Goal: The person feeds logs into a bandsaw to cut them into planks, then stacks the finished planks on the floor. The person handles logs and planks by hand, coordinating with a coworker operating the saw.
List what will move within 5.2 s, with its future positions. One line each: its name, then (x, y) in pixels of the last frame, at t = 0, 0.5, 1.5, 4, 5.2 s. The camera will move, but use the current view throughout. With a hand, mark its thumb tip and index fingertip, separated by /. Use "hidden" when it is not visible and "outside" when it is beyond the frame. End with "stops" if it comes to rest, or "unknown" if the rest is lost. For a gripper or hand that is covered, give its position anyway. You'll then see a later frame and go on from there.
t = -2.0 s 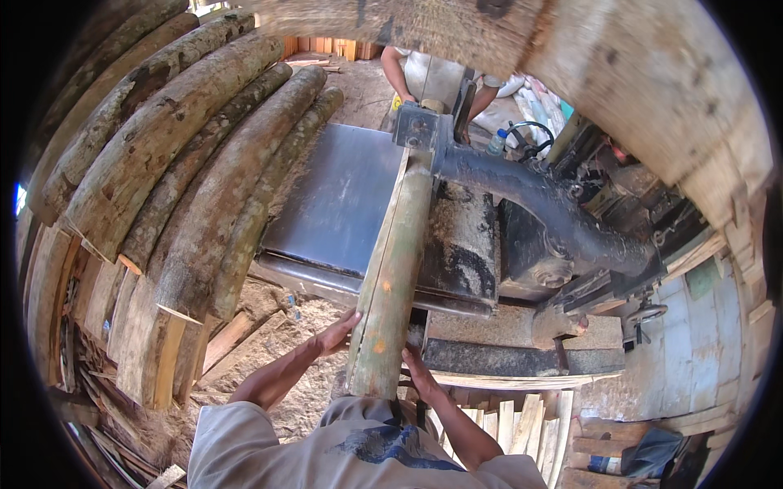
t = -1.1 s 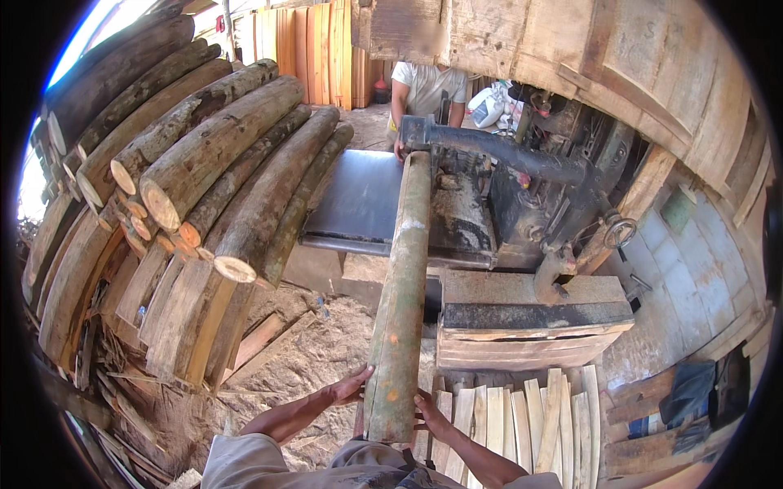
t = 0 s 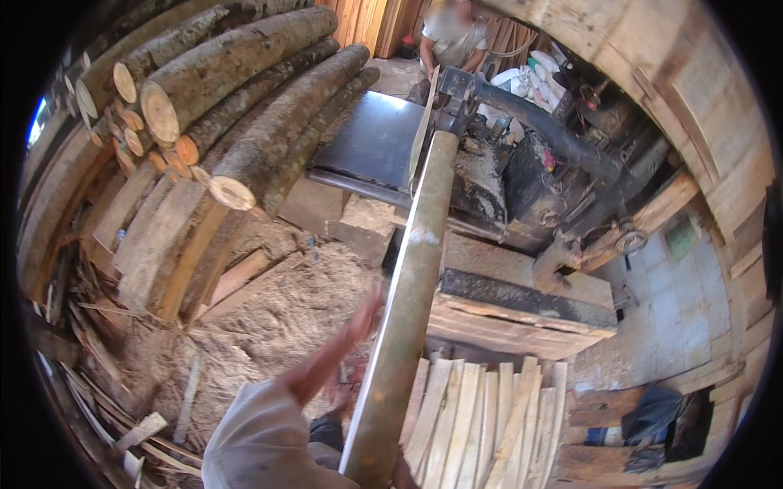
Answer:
log sawn flat on one side: (409, 293) (334, 321) (325, 147) stops
bark-covered slab: (423, 122) (423, 122) (411, 119) (429, 146) (360, 304)
left hand: (365, 298)/(367, 285) (264, 452)/(289, 443) (360, 224)/(341, 197) (381, 218)/(375, 230) (355, 281)/(356, 278)
right hand: (401, 446)/(390, 442) (314, 471)/(345, 446) (400, 198)/(413, 197) (425, 240)/(425, 246) (351, 438)/(355, 430)

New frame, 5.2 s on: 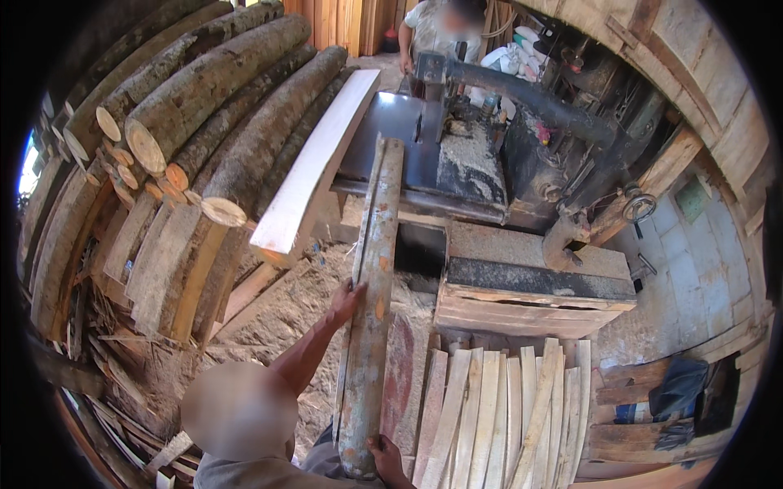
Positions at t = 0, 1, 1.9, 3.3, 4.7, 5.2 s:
bark-covered slab: (371, 306) hidden (430, 103) (415, 127) (380, 297) (358, 366)
pale tapered plank: hidden hidden hidden hidden (398, 284) (413, 454)
left hand: (364, 283)/(366, 280) (412, 433)/(407, 439) (294, 346)/(292, 344) (400, 176)/(393, 179) (375, 374)/(368, 349) (336, 393)/(344, 382)
right hand: (369, 440)/(374, 432) outside (435, 389)/(435, 385) (407, 183)/(420, 190) (361, 417)/(368, 412) outside

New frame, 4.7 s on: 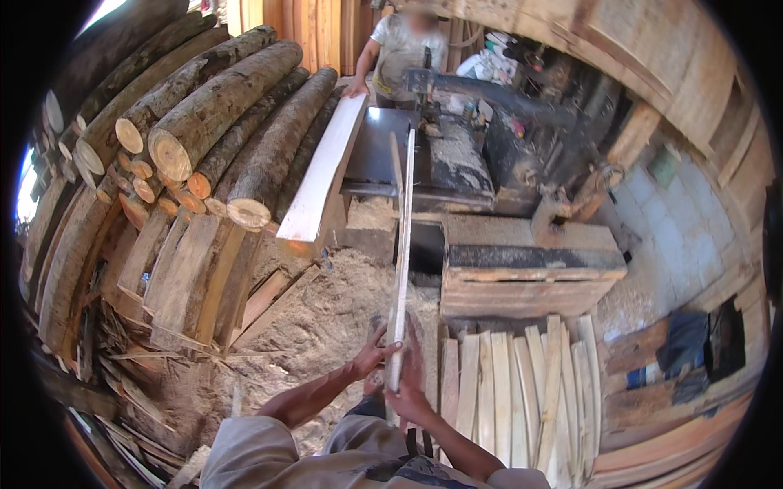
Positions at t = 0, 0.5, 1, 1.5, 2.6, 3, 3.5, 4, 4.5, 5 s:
log sawn flat on one side: (325, 165) (325, 165) (325, 165) (325, 165) (325, 165) (325, 165) (325, 165) (325, 165) (391, 144) (391, 170)
bark-covered slab: (399, 263) (383, 335) (432, 451) hidden hidden hidden hidden hidden hidden hidden
pale tapered plank: (407, 263) (441, 428) (503, 451) (465, 382) stops
pinkish sawn plank: hidden hidden hidden hidden hidden hidden hidden hidden (408, 157) (411, 187)
left hand: (398, 345)/(387, 328) (362, 373)/(368, 362) (379, 461)/(401, 458) outside (376, 350)/(376, 342) (325, 333)/(321, 336) (358, 294)/(354, 298) (367, 179)/(361, 185) (369, 201)/(368, 203) (363, 254)/(361, 254)
right hand: (390, 389)/(395, 386) outside outside outside (386, 343)/(389, 337) (454, 325)/(460, 331) (418, 308)/(418, 312) (424, 185)/(422, 193) (411, 210)/(408, 215) (412, 268)/(411, 268)

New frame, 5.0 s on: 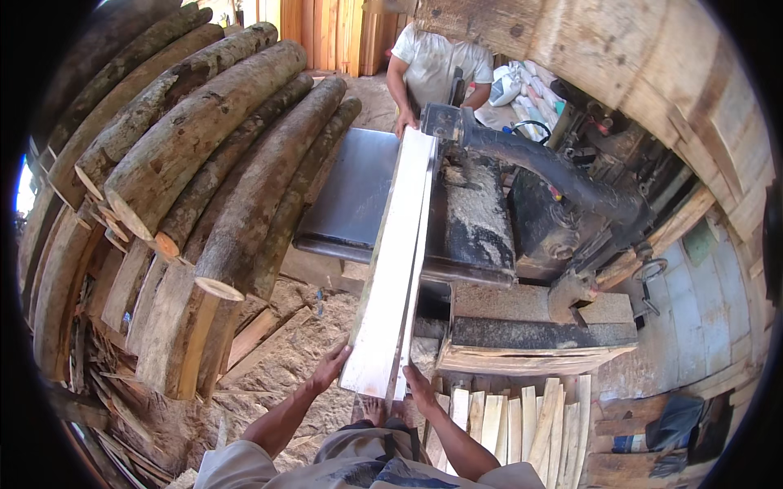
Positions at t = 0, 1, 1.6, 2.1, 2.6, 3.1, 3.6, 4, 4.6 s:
log sawn flat on one side: (393, 259) (376, 442) (429, 162) (429, 162) (429, 162) (429, 162) (408, 187) (396, 246) (379, 381)
pinkish sawn plank: (417, 269) (418, 353) (380, 392) (489, 478) (528, 431) stops
pinkish sawn plank: hidden hidden hidden hidden hidden hidden (422, 236) (418, 267) (408, 304)
left hand: (351, 349)/(350, 339) (353, 484)/(349, 464) (382, 319)/(383, 308) (436, 463)/(438, 452) (285, 395)/(281, 389) (363, 338)/(357, 336) (380, 261)/(375, 260) (362, 339)/(361, 326) (345, 432)/(340, 412)
right hand: (406, 368)/(406, 358) outside outside outside (429, 448)/(427, 447) (441, 336)/(442, 339) (420, 277)/(418, 277) (406, 357)/(407, 348) (391, 444)/(395, 424)

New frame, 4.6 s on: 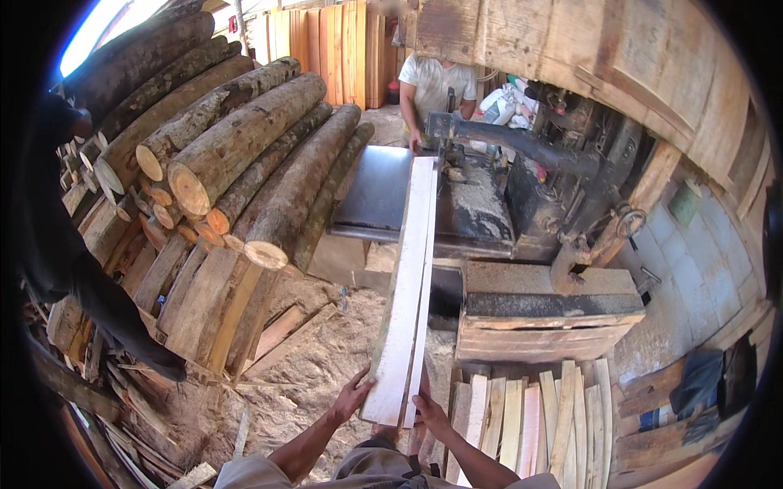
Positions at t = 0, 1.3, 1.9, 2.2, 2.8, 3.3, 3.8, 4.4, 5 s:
log sawn flat on one side: (406, 287) (425, 162) (425, 162) (425, 162) (419, 207) (417, 221) (411, 263) (405, 323) (424, 180)
pinkish sawn plank: (425, 293) (487, 433) (534, 428) stops
pinkish sawn plank: hidden hidden hidden hidden (431, 244) (431, 260) (425, 279) (440, 347) (407, 395)
left hand: (373, 381)/(368, 368) (512, 396)/(502, 384) (334, 369)/(333, 365) (346, 359)/(343, 359) (406, 218)/(396, 223) (403, 279)/(393, 276) (390, 355)/(381, 344) (395, 436)/(381, 415) (445, 312)/(437, 303)
right hand: (416, 397)/(419, 382) outside (437, 436)/(437, 434) (464, 384)/(463, 389) (436, 221)/(436, 230) (424, 288)/(425, 286) (415, 365)/(417, 356) (460, 467)/(448, 467) outside

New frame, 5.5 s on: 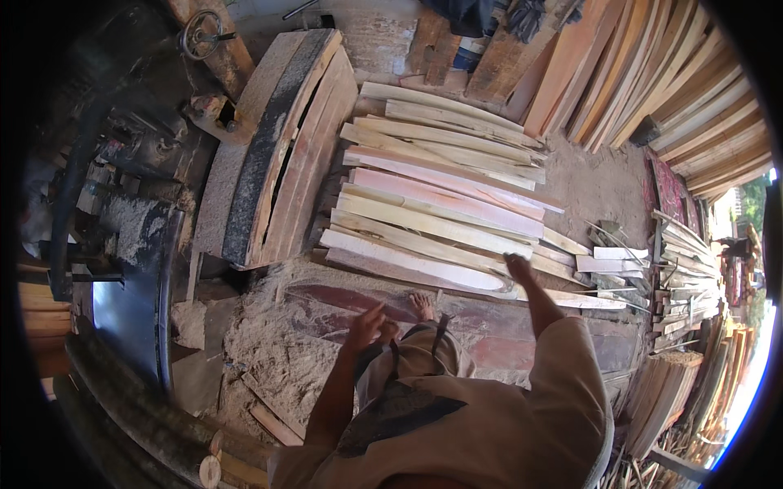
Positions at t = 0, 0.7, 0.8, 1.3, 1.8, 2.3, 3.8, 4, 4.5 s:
log sawn flat on one side: (109, 298) (109, 298) (109, 298) (122, 311) (147, 338) (202, 372) hidden hidden (116, 285)
pinkish sawn plank: hidden hidden hidden (151, 280) (168, 298) (209, 326) (469, 113) (469, 113) hidden
left hand: (380, 319)/(381, 306) (213, 357)/(215, 356) (202, 352)/(204, 352) (171, 330)/(175, 327) (220, 360)/(219, 353) (297, 389)/(283, 382) (384, 277)/(378, 260) (314, 387)/(309, 381) (191, 354)/(192, 355)
right hand: (503, 259)/(505, 262) (241, 270)/(246, 266) (224, 272)/(230, 269) (177, 315)/(187, 308) (233, 347)/(234, 335) (310, 380)/(296, 361) (507, 224)/(507, 226) (397, 307)/(397, 304) (227, 270)/(234, 268)

